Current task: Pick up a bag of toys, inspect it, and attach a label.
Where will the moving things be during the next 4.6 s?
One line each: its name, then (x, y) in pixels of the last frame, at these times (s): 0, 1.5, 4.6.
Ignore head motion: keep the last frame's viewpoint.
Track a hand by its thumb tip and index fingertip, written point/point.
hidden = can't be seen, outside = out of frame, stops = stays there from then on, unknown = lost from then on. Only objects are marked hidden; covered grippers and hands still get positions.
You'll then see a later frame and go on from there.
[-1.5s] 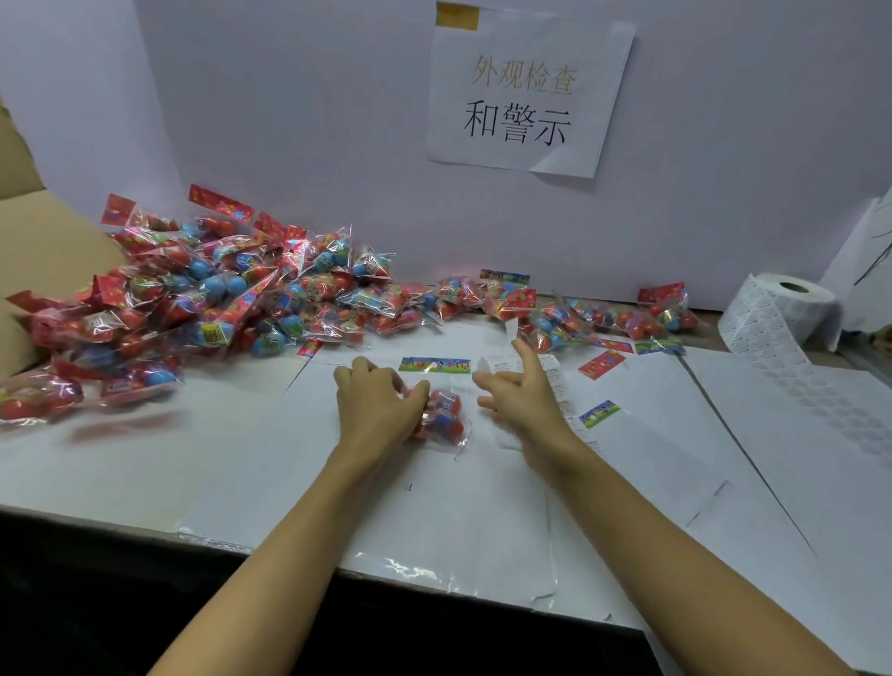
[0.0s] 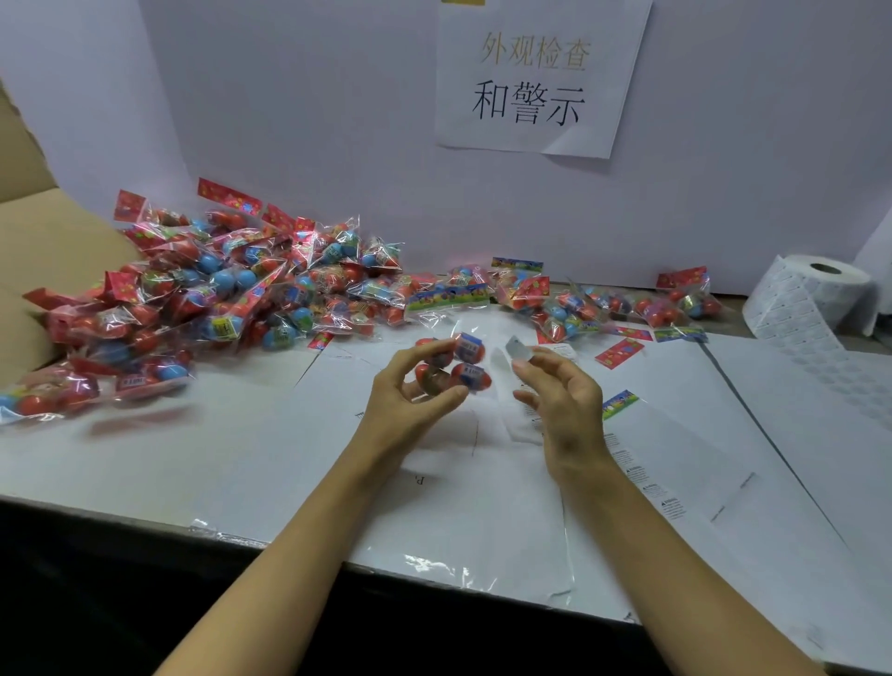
small white printed label: (517, 350) (476, 388) hidden
left hand: (463, 392)/(458, 344) (470, 390)/(471, 361) (493, 405)/(490, 373)
right hand: (515, 361)/(521, 356) (484, 378)/(488, 391) (533, 379)/(529, 372)

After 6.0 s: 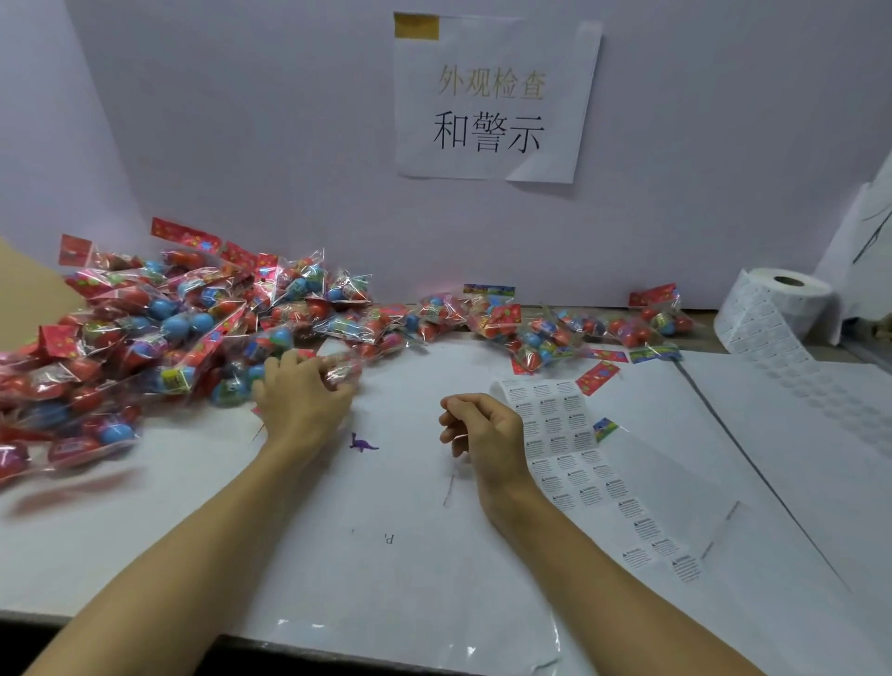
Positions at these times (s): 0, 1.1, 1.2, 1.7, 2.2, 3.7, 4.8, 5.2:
clear bag of red toy eggs with red header: (329, 372) (425, 449) (425, 448) (431, 462) (449, 446) (440, 421) (447, 421) (426, 399)
left hand: (341, 379)/(325, 379) (430, 408)/(436, 410) (423, 404)/(433, 416) (431, 421)/(438, 428) (442, 423)/(442, 414) (408, 394)/(403, 391) (455, 454)/(446, 427) (439, 428)/(428, 407)
right hand: (449, 405)/(440, 409) (429, 406)/(428, 426) (431, 407)/(426, 426) (443, 420)/(438, 426) (462, 406)/(453, 413) (450, 431)/(460, 402) (482, 381)/(462, 405) (441, 416)/(435, 427)

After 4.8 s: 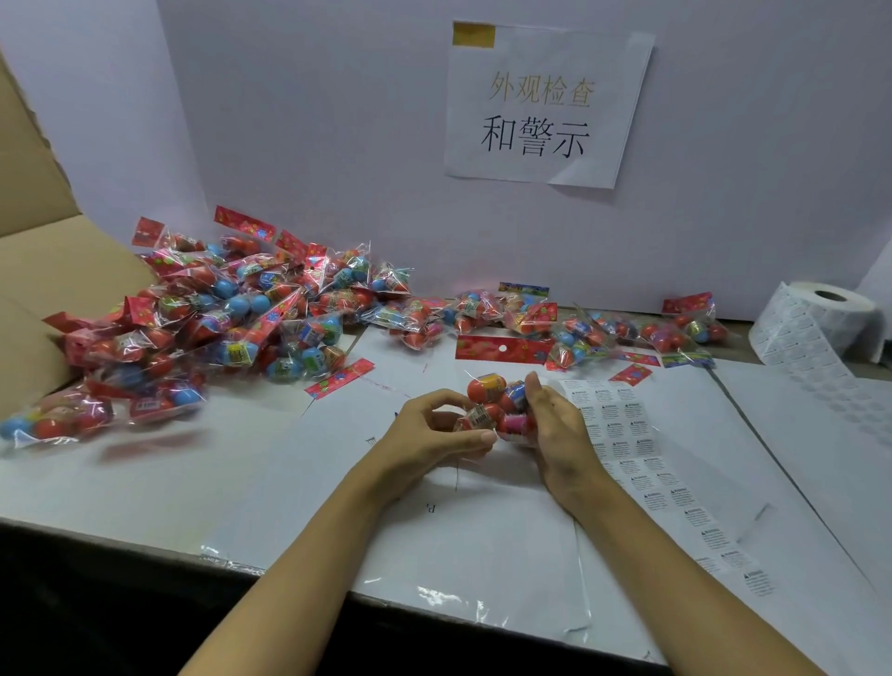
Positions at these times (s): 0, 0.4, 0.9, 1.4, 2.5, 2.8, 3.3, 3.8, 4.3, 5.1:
clear bag of red toy eggs with red header: (499, 399) (482, 376) (488, 372) (483, 371) (501, 381) (491, 377) (486, 371) (511, 407) (490, 442) (369, 402)
strip of white label backing sheet: (640, 467) (640, 467) (640, 467) (640, 467) (640, 467) (640, 467) (640, 467) (640, 467) (640, 467) (636, 503)
left hand: (496, 435)/(487, 411) (483, 410)/(472, 391) (474, 408)/(474, 391) (466, 407)/(464, 392) (490, 411)/(478, 389) (481, 405)/(476, 389) (470, 399)/(468, 391) (495, 427)/(480, 421) (480, 408)/(482, 425) (624, 523)/(600, 498)
right hand: (526, 369)/(501, 393) (486, 398)/(476, 410) (497, 397)/(483, 422) (520, 376)/(489, 404) (504, 387)/(496, 392) (487, 403)/(507, 377) (499, 403)/(493, 374) (534, 367)/(495, 391) (490, 413)/(481, 415) (520, 298)/(490, 324)

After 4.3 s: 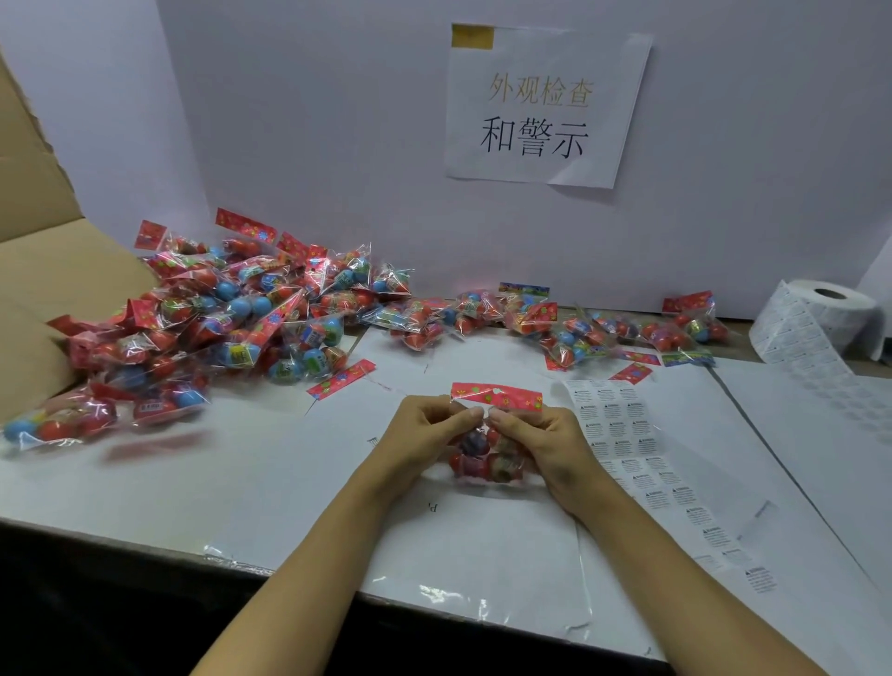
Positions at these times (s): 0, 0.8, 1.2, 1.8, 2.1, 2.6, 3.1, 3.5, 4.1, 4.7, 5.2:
clear bag of red toy eggs with red header: (491, 442) (369, 402) stops
strip of white label backing sheet: (641, 467) (632, 503) (529, 442) (528, 443) (528, 447) (512, 449) (511, 451) (510, 452) (515, 461) (552, 440) (520, 457)
small white printed label: hidden hidden hidden hidden hidden hidden hidden (519, 430) (521, 450) (609, 397) (542, 425)
left hand: (480, 408)/(482, 424) (624, 521)/(600, 497) (518, 454)/(515, 432) (521, 411)/(468, 396) (523, 438)/(486, 379) (525, 443)/(489, 364) (520, 457)/(491, 358) (522, 442)/(480, 356) (516, 454)/(506, 367) (534, 428)/(518, 399) (542, 439)/(540, 433)
right hand: (490, 412)/(482, 415) (518, 298)/(489, 324) (542, 423)/(542, 416) (559, 407)/(555, 405) (554, 423)/(560, 412) (528, 449)/(532, 431) (533, 446)/(540, 433) (528, 448)/(534, 425) (525, 459)/(535, 457) (623, 395)/(621, 403) (548, 419)/(557, 405)

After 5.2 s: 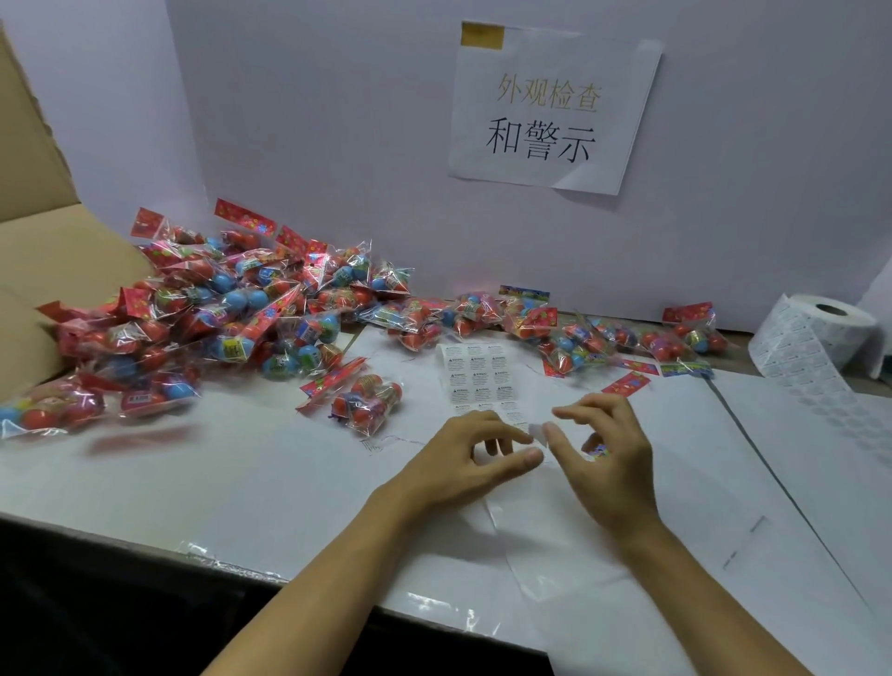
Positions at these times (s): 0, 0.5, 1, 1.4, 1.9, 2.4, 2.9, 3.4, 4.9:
clear bag of red toy eggs with red header: (364, 401) (364, 401) (367, 398) (515, 437) (515, 444) (522, 455) (505, 420) (499, 411) (495, 400)
small white printed label: (538, 432) (535, 427) (628, 353) (617, 376) (600, 371) (594, 365) (635, 363) (534, 427) (519, 423)
left hand: (538, 447)/(536, 440) (541, 459)/(535, 430) (402, 398)/(396, 384) (533, 476)/(530, 384) (498, 413)/(498, 419) (508, 415)/(510, 426) (519, 431)/(480, 346) (519, 442)/(514, 390) (508, 419)/(508, 378)
right hand: (545, 426)/(554, 413) (540, 434)/(541, 436) (568, 411)/(617, 362) (534, 422)/(602, 372) (530, 427)/(593, 369) (538, 432)/(582, 371) (580, 399)/(617, 372) (547, 432)/(548, 444) (558, 411)/(567, 405)

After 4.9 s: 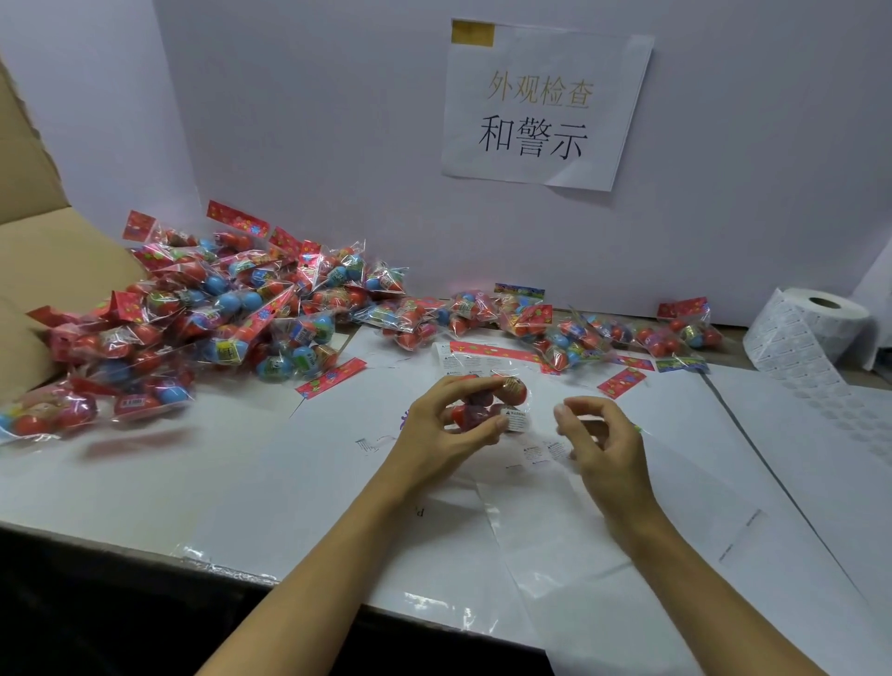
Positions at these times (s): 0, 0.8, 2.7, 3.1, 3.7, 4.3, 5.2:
clear bag of blue and red toy eggs with red header: (308, 329) (308, 329) (308, 329) (308, 329) (308, 329) (347, 359) (422, 390)
strip of white label backing sheet: (516, 467) (516, 467) (572, 459) (510, 414) (499, 432) stops
left hand: (503, 418)/(503, 376) (504, 424)/(507, 377) (510, 420)/(506, 399) (449, 395)/(451, 394) (405, 381)/(397, 380) (355, 390)/(348, 394) (385, 358)/(391, 358)
right hand: (553, 409)/(562, 402) (553, 410)/(555, 387) (527, 412)/(514, 407) (461, 412)/(453, 405) (471, 414)/(464, 405) (477, 413)/(468, 405) (500, 406)/(490, 389)

